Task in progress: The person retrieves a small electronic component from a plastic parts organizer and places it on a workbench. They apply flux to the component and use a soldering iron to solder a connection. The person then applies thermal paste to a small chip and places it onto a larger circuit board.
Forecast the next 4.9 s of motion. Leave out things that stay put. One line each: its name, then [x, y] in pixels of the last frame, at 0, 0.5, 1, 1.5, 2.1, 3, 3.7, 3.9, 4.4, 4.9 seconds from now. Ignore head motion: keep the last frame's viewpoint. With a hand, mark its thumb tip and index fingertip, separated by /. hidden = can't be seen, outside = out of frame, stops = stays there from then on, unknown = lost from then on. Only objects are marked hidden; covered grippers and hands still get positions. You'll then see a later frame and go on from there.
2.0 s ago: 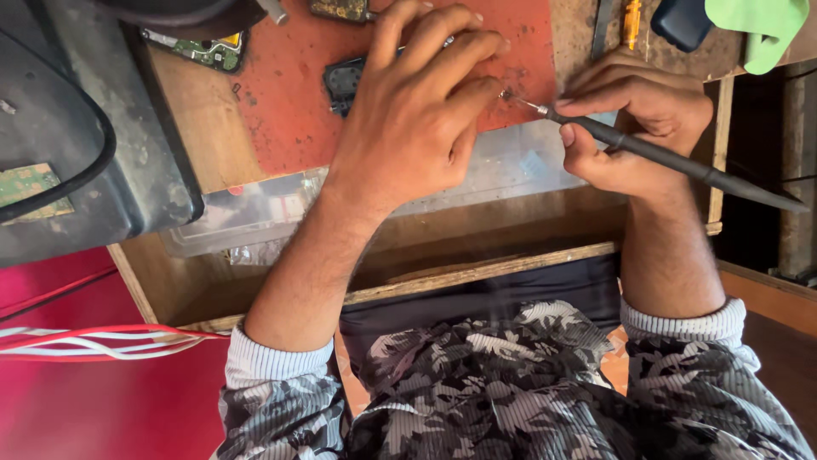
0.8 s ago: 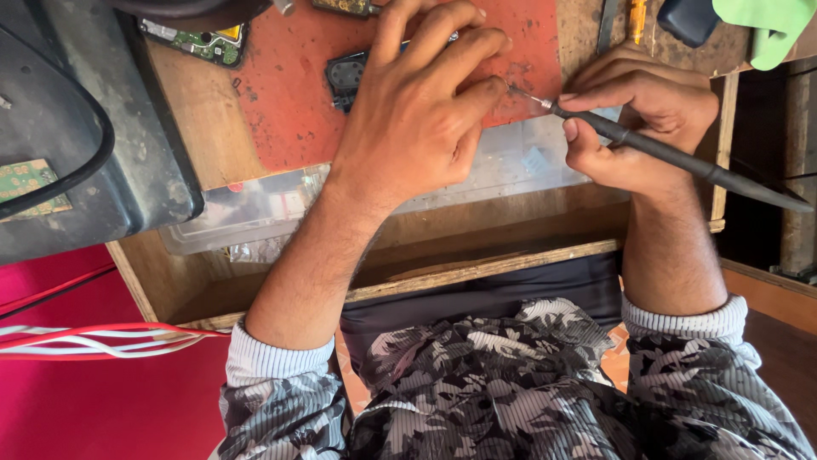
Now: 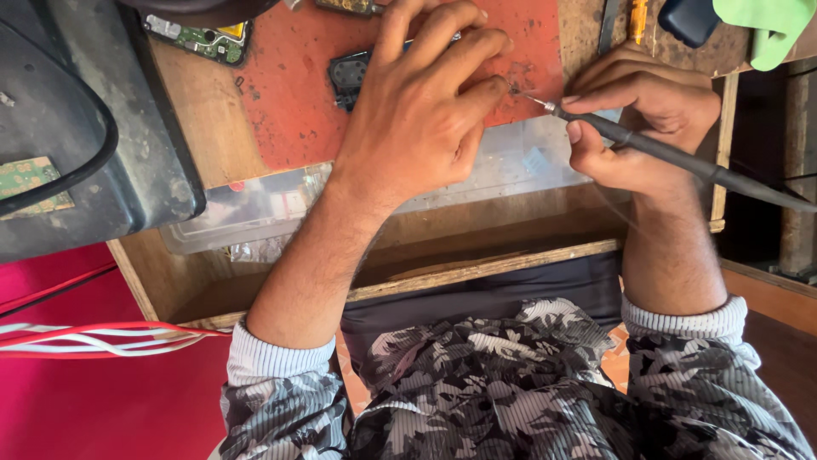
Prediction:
black soldering iron: [668, 153] [667, 155] [667, 151] [669, 149] [653, 161] [653, 164] [652, 159] [661, 158] outside outside
left hand: [464, 117]/[477, 98] [469, 112]/[477, 99] [473, 114]/[484, 95] [471, 104]/[492, 82] [479, 114]/[493, 97] [470, 117]/[493, 96] [473, 117]/[491, 90] [473, 120]/[492, 93] [465, 117]/[485, 96] [468, 114]/[491, 92]
right hand: [563, 117]/[574, 102] [564, 116]/[575, 100] [566, 111]/[577, 95] [567, 109]/[578, 93] [563, 113]/[583, 104] [564, 116]/[582, 107] [561, 111]/[578, 101] [573, 110]/[587, 98] outside outside

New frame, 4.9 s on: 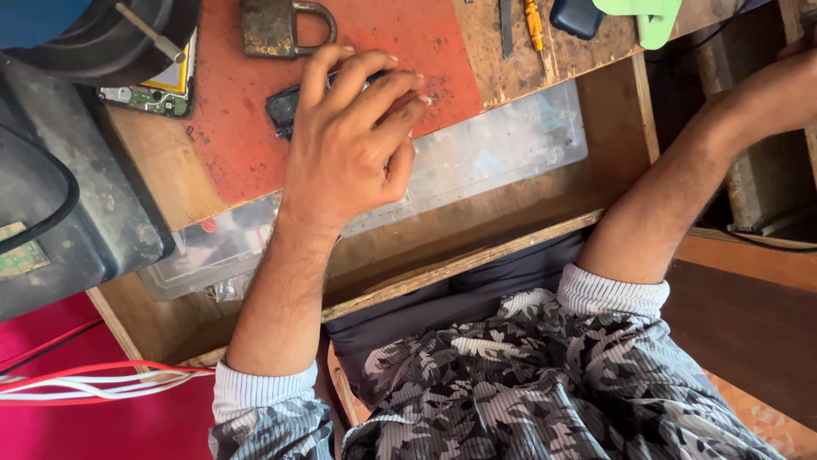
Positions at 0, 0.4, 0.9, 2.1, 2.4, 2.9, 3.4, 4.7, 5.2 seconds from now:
black soldering iron: [809, 26] [808, 26] hidden [566, 140] [567, 140] [570, 137] [569, 138] [567, 139] [564, 146]
right hand: outside/[774, 61] outside/[771, 51] outside/[781, 36] [479, 117]/[487, 104] [480, 117]/[488, 103] [482, 115]/[489, 102] [482, 117]/[489, 103] [481, 114]/[489, 101] [479, 118]/[487, 107]

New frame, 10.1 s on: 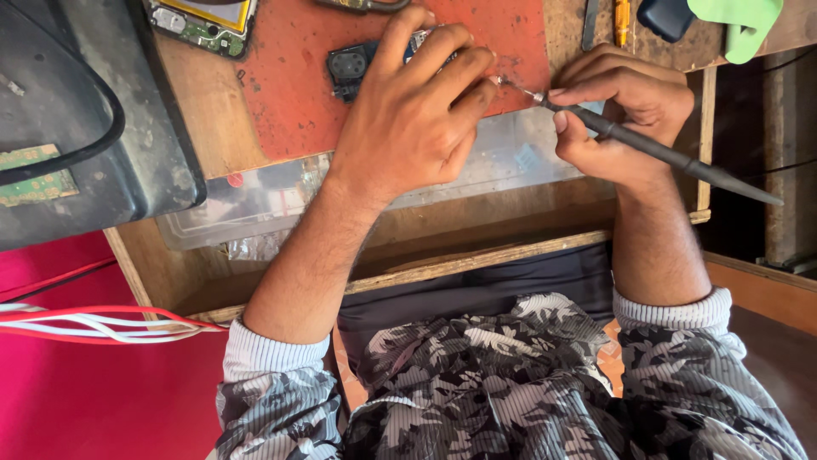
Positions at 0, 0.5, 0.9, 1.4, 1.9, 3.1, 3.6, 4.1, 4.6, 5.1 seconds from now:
black soldering iron: [642, 143] [641, 144] [638, 139] [638, 139] [638, 140] hidden [730, 108] [697, 130] [694, 127] [693, 123]
flux syringe with blue label: hidden hidden hidden hidden hidden hidden [631, 37] [600, 86] [597, 83] [596, 80]
left hand: [459, 119]/[474, 89] [466, 115]/[475, 89] [459, 116]/[475, 78] [457, 116]/[472, 78] [460, 114]/[474, 76] [460, 102]/[473, 70] [452, 93]/[460, 66] stops

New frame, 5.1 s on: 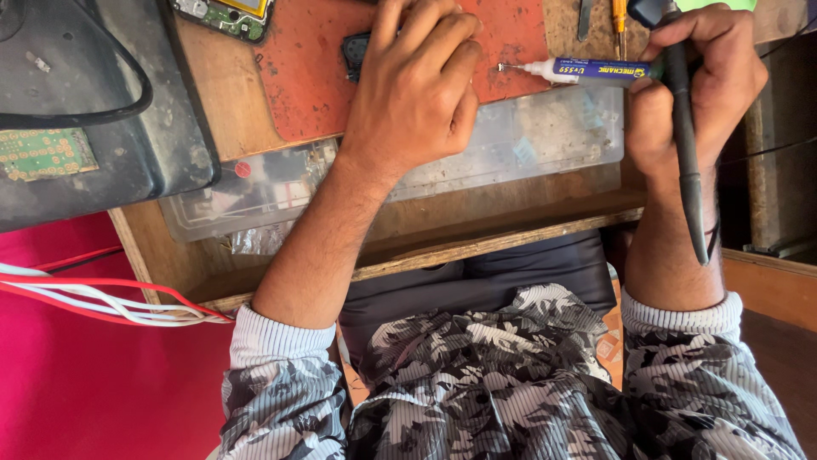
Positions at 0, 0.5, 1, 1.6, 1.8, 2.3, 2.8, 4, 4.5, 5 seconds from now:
black soldering iron: [682, 105] [682, 106] [685, 108] [683, 107] [697, 103] [708, 28] [660, 104] [646, 112] stops
flux syringe with blue label: [590, 69] [591, 68] [594, 71] [592, 70] [606, 64] hidden hidden hidden hidden hidden
left hand: [457, 80]/[463, 55] [452, 78]/[466, 56] [459, 78]/[465, 55] [459, 78]/[465, 56] [461, 80]/[465, 56] [460, 85]/[469, 55] [470, 81]/[481, 59] stops
right hand: [660, 68]/[669, 49] [657, 66]/[670, 47] [666, 66]/[676, 51] [666, 67]/[674, 49] [682, 66]/[694, 40] outside [580, 67]/[587, 58] [562, 83]/[568, 71] stops

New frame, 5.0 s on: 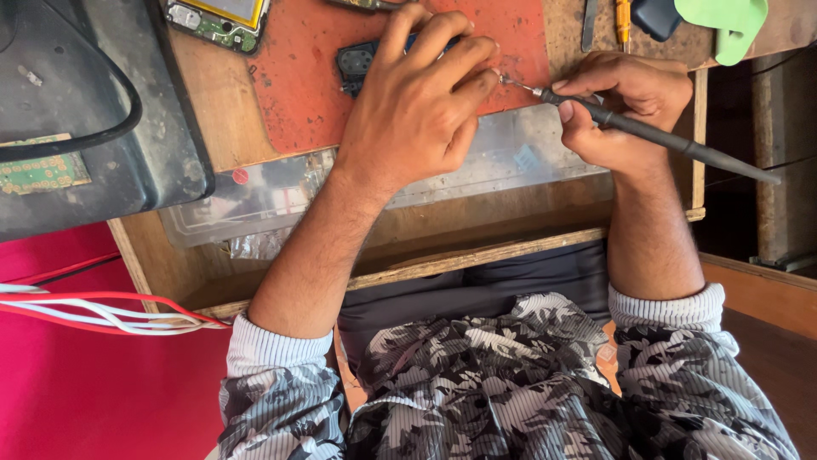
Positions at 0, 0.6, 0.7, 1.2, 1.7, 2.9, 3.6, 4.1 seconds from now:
black soldering iron: [642, 130] [642, 129] [642, 130] [641, 130] [647, 131] outside [636, 142] [631, 145]
right hand: [558, 98]/[567, 86] [560, 98]/[567, 84] [560, 98]/[567, 84] [560, 98]/[566, 84] [572, 97]/[580, 84] outside [562, 107]/[568, 97] [553, 111]/[561, 99]

